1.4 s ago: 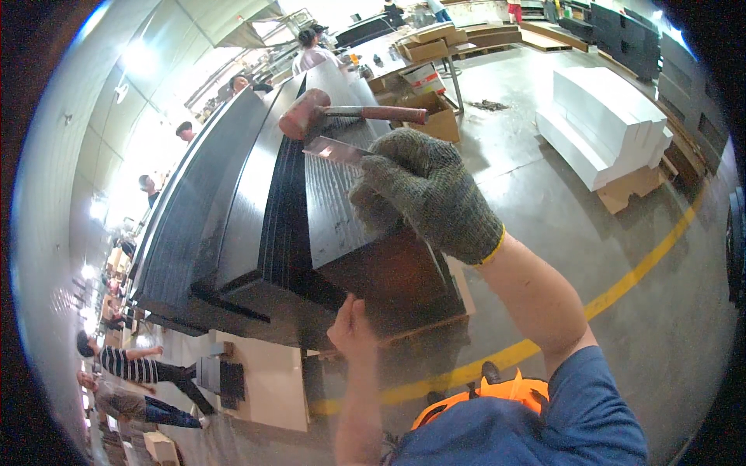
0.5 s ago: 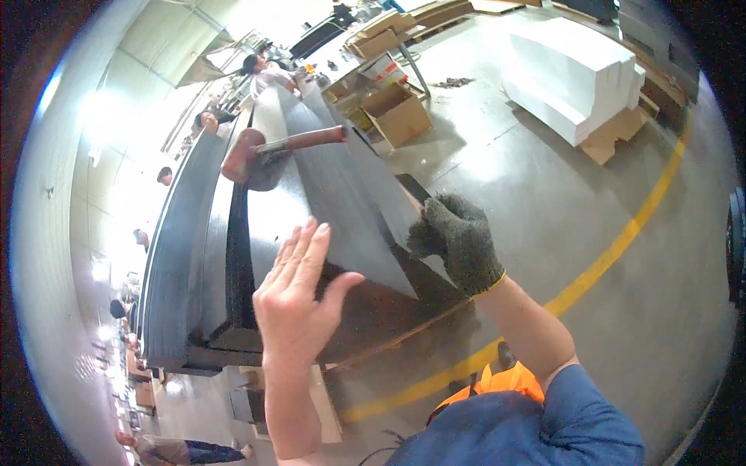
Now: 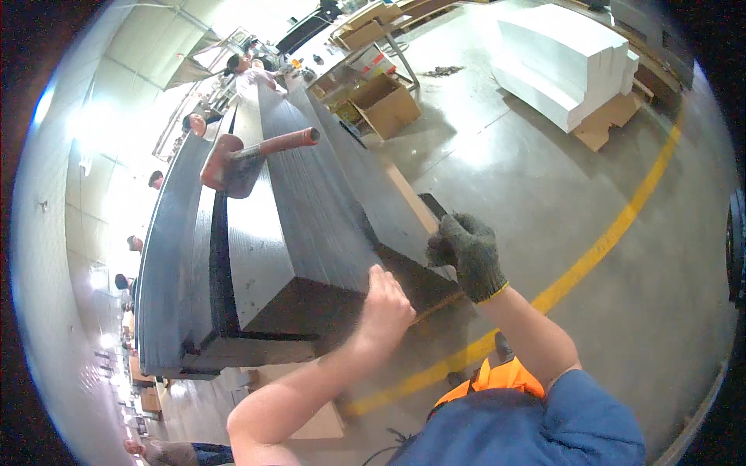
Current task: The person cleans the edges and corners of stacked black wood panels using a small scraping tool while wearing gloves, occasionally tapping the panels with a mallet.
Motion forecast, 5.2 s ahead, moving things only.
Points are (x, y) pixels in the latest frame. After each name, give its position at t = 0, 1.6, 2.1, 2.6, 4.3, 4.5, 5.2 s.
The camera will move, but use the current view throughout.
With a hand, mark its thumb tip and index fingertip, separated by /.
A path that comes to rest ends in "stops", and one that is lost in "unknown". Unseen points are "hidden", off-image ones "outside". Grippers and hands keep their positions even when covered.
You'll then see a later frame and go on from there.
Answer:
stack of black wood panels: (294, 216) (325, 195) (292, 224) (284, 228) (282, 231) (281, 234) (276, 215)
left hand: (395, 304)/(395, 280) (388, 320)/(389, 312) (355, 339)/(362, 338) (338, 346)/(352, 337) (330, 358)/(343, 343) (315, 363)/(332, 343) (289, 327)/(313, 314)
right hand: (448, 221)/(440, 232) (412, 262)/(404, 254) (378, 292)/(373, 286) (365, 300)/(362, 282) (387, 337)/(367, 310) (383, 338)/(364, 312) (362, 294)/(354, 279)

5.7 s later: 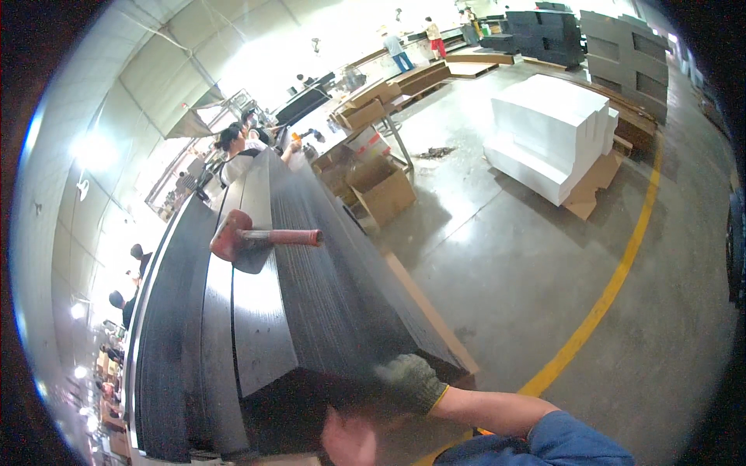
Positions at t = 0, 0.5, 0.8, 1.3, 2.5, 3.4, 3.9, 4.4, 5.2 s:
red rubber mallet: (252, 235) (252, 235) (252, 235) (252, 235) (252, 235) (252, 235) (252, 235) (252, 235) (219, 289)
small metal scraper blade: hidden hidden hidden hidden hidden hidden (492, 232) (454, 178) (377, 158)
stack of black wood panels: (291, 297) (292, 296) (292, 294) (284, 281) (276, 241) (260, 273) stops
left hand: (326, 408)/(340, 404) (327, 408)/(338, 401) (319, 408)/(334, 400) (305, 378)/(319, 368) (291, 301)/(308, 302) (308, 324)/(310, 346) (313, 353)/(309, 367) (304, 276)/(288, 305) (242, 292)/(215, 285)
right hand: (384, 386)/(379, 373) (387, 380)/(376, 365) (385, 375)/(376, 362) (371, 363)/(373, 359) (345, 311)/(347, 311) (429, 328)/(416, 315) (497, 248)/(492, 249) (462, 186)/(458, 178) (385, 160)/(380, 161)

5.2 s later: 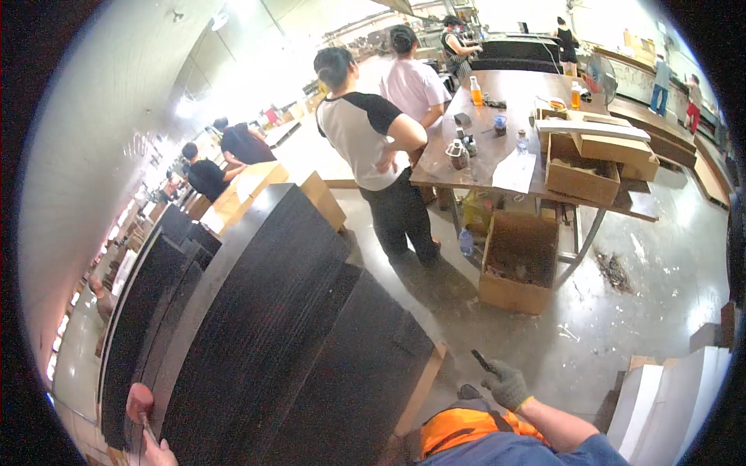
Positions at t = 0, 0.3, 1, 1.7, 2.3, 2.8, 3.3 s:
red rubber mallet: (145, 419) (146, 424) (154, 291) (244, 164) (394, 210) (399, 239) (405, 210)
small metal scraper blade: (481, 360) (436, 289) (349, 262) (247, 227) (247, 227) hidden hidden
left hand: (156, 443)/(138, 430) (171, 456)/(153, 444) (201, 354)/(158, 369) (269, 223)/(234, 220) (404, 227)/(391, 218) (312, 219)/(289, 221) (289, 258)/(282, 266)
right hand: (485, 379)/(484, 364) (450, 303)/(447, 292) (262, 190)/(253, 191) (291, 178)/(280, 177) (392, 230)/(384, 235) (397, 256)/(391, 254) (400, 232)/(399, 232)

